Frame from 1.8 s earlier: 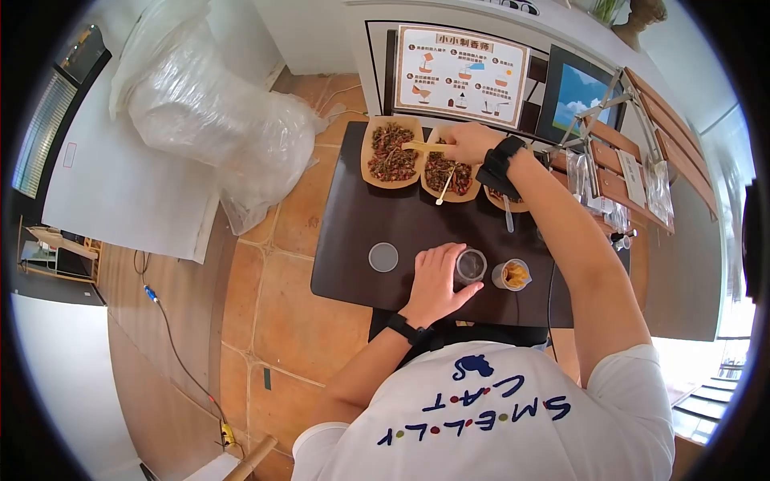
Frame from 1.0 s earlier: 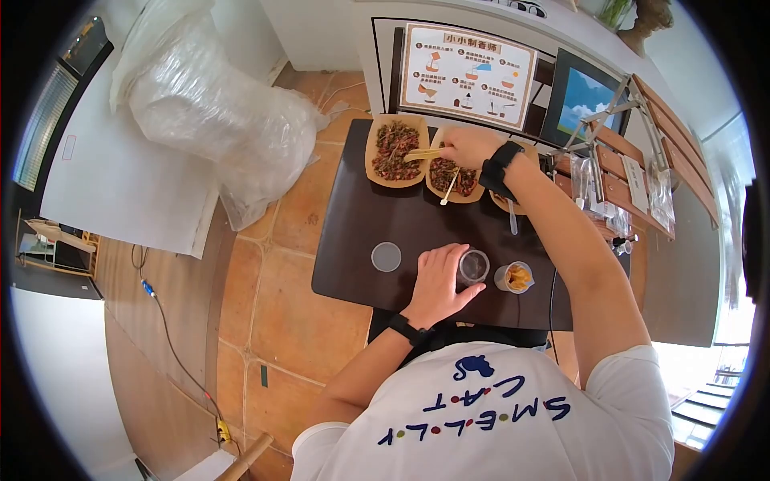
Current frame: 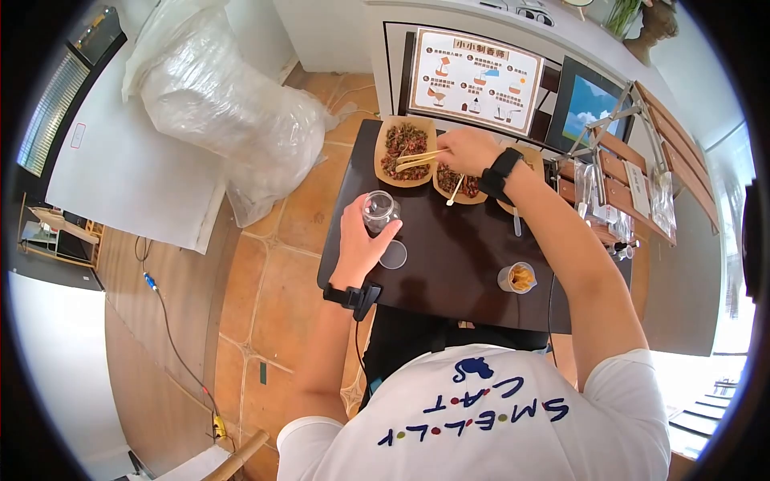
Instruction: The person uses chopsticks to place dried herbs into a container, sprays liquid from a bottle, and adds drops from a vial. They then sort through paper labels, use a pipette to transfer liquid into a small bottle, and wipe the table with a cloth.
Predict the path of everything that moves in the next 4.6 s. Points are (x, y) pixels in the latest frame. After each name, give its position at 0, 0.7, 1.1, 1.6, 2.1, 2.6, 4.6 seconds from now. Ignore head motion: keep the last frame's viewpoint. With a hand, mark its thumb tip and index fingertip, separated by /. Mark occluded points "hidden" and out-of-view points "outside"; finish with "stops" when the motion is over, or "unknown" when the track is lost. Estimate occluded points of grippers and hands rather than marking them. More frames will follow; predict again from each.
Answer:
bamboo tongs (chopsticks): (421, 159) (429, 151) (427, 155) (423, 160) (431, 153) (444, 156) (440, 138)
right hand: (440, 156)/(445, 154) (446, 151)/(454, 148) (444, 155)/(450, 152) (443, 159)/(450, 158) (453, 154)/(460, 151) (461, 155)/(469, 152) (456, 143)/(464, 141)

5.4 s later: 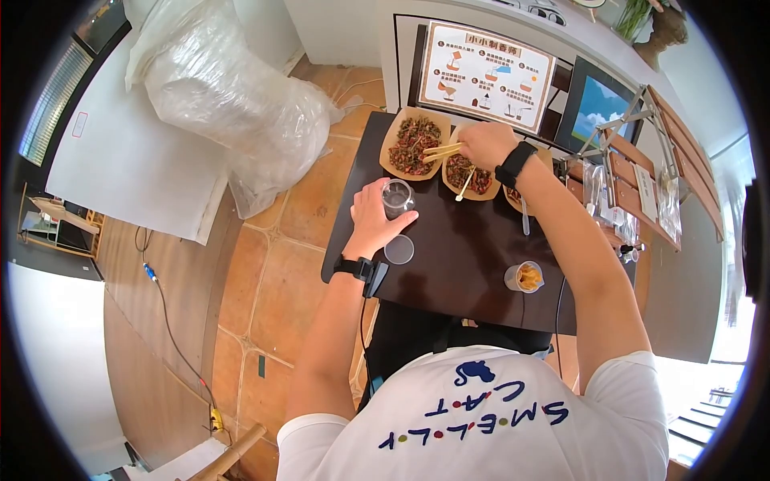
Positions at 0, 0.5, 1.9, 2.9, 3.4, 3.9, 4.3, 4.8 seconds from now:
bamboo tongs (chopsticks): (445, 150) (440, 156) (450, 142) (446, 159) (446, 152) (428, 164) (419, 183) (420, 169)
right hand: (462, 150)/(469, 149) (456, 158)/(468, 153) (464, 146)/(477, 144) (461, 161)/(473, 160) (465, 157)/(475, 164) (453, 166)/(465, 175) (440, 185)/(454, 181) (444, 172)/(456, 168)

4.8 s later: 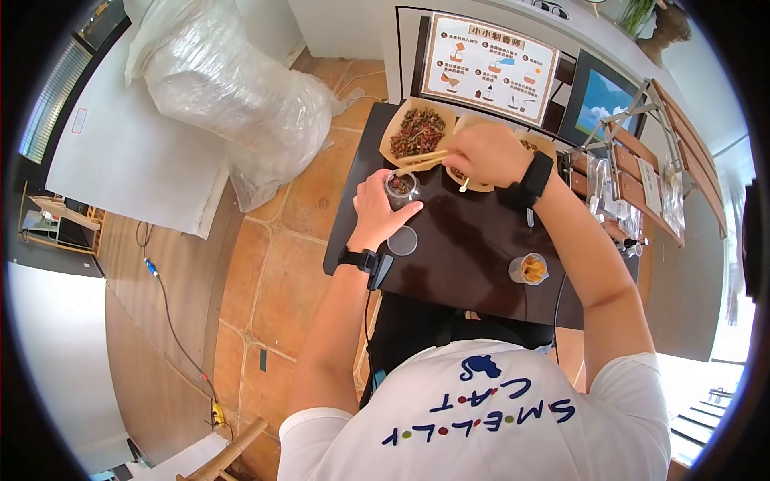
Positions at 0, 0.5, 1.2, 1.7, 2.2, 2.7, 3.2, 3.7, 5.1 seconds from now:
bamboo tongs (chopsticks): (425, 159) (424, 135) (439, 142) stops
small clear glass jar: (403, 188) (402, 188) (458, 219) (503, 240) (543, 243) stops
clear spray bottle with blue label: hidden hidden (612, 230) (591, 230) (595, 229) (548, 266) (533, 279) (512, 275) (478, 241)
white spray pump cap with tube: hidden hidden (626, 222) (598, 222) (602, 225) (593, 269) (578, 272) (583, 268) (612, 253)
left hand: (418, 207)/(388, 173) (418, 208)/(390, 172) (457, 242)/(442, 192) (491, 262)/(482, 215) (495, 255)/(475, 206) (550, 282)/(556, 246) (537, 299)/(545, 260) (528, 293)/(536, 256) (486, 257)/(496, 227)
right hand: (449, 161)/(460, 158) (453, 145)/(448, 137) (651, 252)/(651, 244) (600, 243)/(612, 224) (599, 230)/(608, 222) (593, 277)/(597, 263) (577, 288)/(584, 263) (579, 282)/(592, 254) (604, 260)/(613, 242)

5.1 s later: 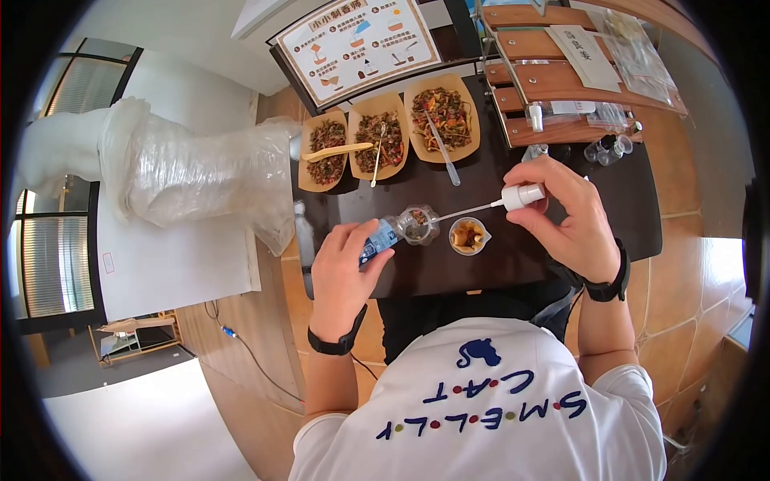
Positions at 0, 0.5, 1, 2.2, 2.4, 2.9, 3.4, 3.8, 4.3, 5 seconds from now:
small clear glass jar: (419, 225) (419, 225) (419, 225) (419, 225) (419, 225) (419, 225) (419, 225) (419, 225) (400, 238) (393, 243)
round translucent jar lid: (348, 254) (348, 254) (348, 254) (348, 254) (348, 254) (347, 253) (356, 227) (406, 219) (407, 225) hidden
clear spray bottle with blue label: (379, 239) (382, 248) (415, 257) (510, 159) stops
white spray pump cap with tube: (521, 196) (525, 192) (473, 230) (558, 162) (535, 151) (519, 138) stops
left hand: (386, 254)/(375, 225) (397, 264)/(376, 231) (434, 279)/(414, 235) (381, 255)/(310, 220) (369, 259)/(313, 232) (359, 254)/(339, 232) (359, 232)/(343, 212) (421, 235)/(390, 211) (426, 241)/(401, 206) (425, 242)/(406, 206)
right hand: (517, 210)/(512, 182) (517, 207)/(514, 184) (468, 254)/(468, 225) (548, 175)/(551, 150) (535, 160)/(538, 143) (519, 150)/(523, 133) (525, 181)/(529, 143) (469, 244)/(459, 206) (423, 246)/(407, 222) (420, 239)/(398, 217)

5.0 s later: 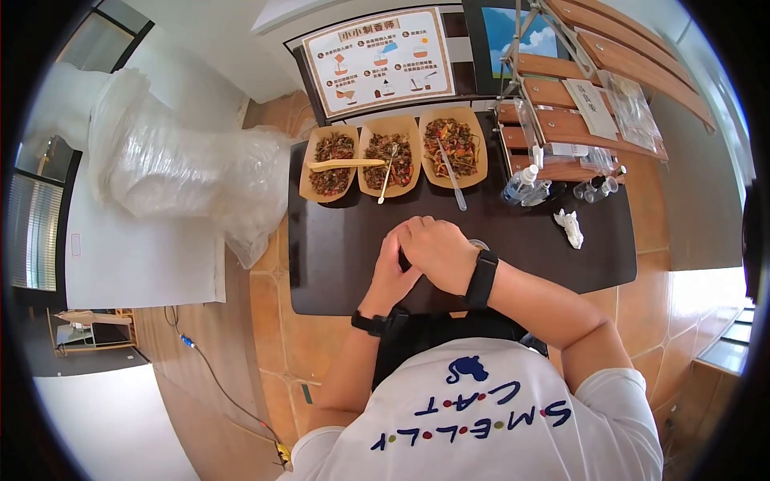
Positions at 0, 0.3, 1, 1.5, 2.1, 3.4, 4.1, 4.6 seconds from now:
small clear glass jar: (405, 259) (406, 259) (407, 255) (406, 258) (406, 260) (424, 244) stops
right hand: (427, 257)/(409, 234) (427, 258)/(410, 239) (417, 249)/(410, 231) (426, 254)/(417, 235) (429, 258)/(420, 237) (480, 280)/(480, 240) (471, 257)/(476, 218) (491, 262)/(511, 249)

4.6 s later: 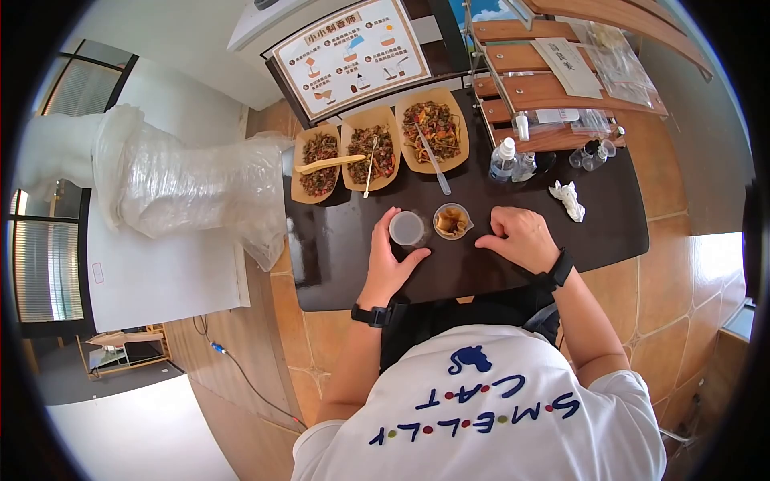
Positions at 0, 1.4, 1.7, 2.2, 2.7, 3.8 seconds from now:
stack of white paper labels: (568, 67) (568, 67) (568, 67) (568, 67) (556, 53) (474, 222)
left hand: (428, 252)/(394, 210) (405, 261)/(386, 243) (403, 262)/(384, 242) (396, 258)/(386, 243) (391, 259)/(384, 243) (464, 242)/(473, 225)
right hand: (481, 246)/(500, 230) (482, 220)/(502, 230) (485, 218)/(503, 229) (576, 131)/(596, 111) (544, 69)/(578, 54) (485, 241)/(488, 226)

